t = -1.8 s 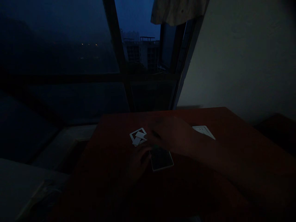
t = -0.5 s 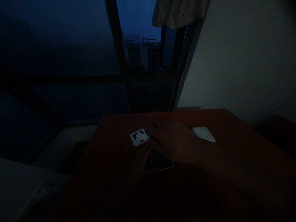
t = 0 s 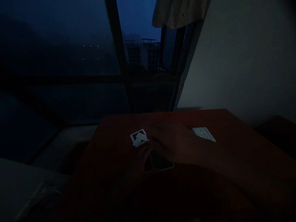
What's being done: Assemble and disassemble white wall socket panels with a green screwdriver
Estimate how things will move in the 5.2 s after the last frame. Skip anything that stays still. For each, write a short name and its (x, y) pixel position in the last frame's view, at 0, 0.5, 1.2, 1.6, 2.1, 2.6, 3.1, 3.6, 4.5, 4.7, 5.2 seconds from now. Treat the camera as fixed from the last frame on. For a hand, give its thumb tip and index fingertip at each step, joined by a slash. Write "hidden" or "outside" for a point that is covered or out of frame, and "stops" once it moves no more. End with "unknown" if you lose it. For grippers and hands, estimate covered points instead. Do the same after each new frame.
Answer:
right hand: (155, 143)/(151, 141) (154, 140)/(153, 137) (149, 144)/(150, 138) (153, 144)/(147, 140) (151, 145)/(148, 136) (150, 144)/(150, 136) (155, 142)/(149, 135) (153, 142)/(150, 136) (146, 143)/(152, 136) (154, 144)/(149, 136) (156, 144)/(151, 138)

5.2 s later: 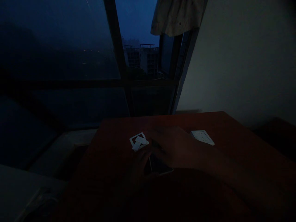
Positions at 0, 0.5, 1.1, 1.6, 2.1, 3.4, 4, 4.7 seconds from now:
green-handled screwdriver: (155, 146) (156, 146) (155, 147) (156, 147) (155, 145) (174, 132) (173, 151) (172, 153)
left hand: (157, 173)/(153, 150) (158, 173)/(154, 150) (158, 173)/(154, 149) (158, 173)/(155, 149) (158, 173)/(154, 150) (158, 175)/(155, 151) (157, 173)/(153, 151) (145, 145)/(141, 136)
right hand: (156, 148)/(150, 142) (155, 149)/(149, 143) (156, 150)/(148, 141) (155, 149)/(150, 141) (152, 147)/(152, 140) (178, 127)/(181, 126) (175, 154)/(171, 154) (175, 156)/(170, 155)

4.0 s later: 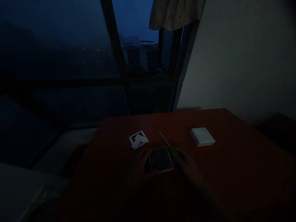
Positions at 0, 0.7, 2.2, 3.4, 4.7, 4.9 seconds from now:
white switch rocker piece: (142, 139) (142, 138) (164, 157) stops
left hand: (157, 171)/(153, 149) (144, 143)/(140, 134) (162, 167)/(165, 149) (159, 156)/(160, 147) (161, 156)/(162, 148) (161, 156)/(160, 146)
right hand: (174, 152)/(171, 151) (174, 154)/(170, 152) (176, 157)/(173, 154) (170, 154)/(170, 156) (165, 153)/(165, 149) (166, 153)/(165, 149)

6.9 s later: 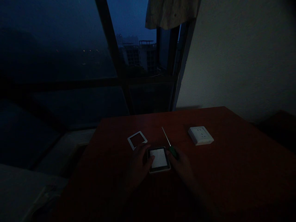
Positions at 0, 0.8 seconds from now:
green-handled screwdriver: (172, 149) (164, 149)
right hand: (168, 151)/(167, 151) (159, 155)/(164, 151)

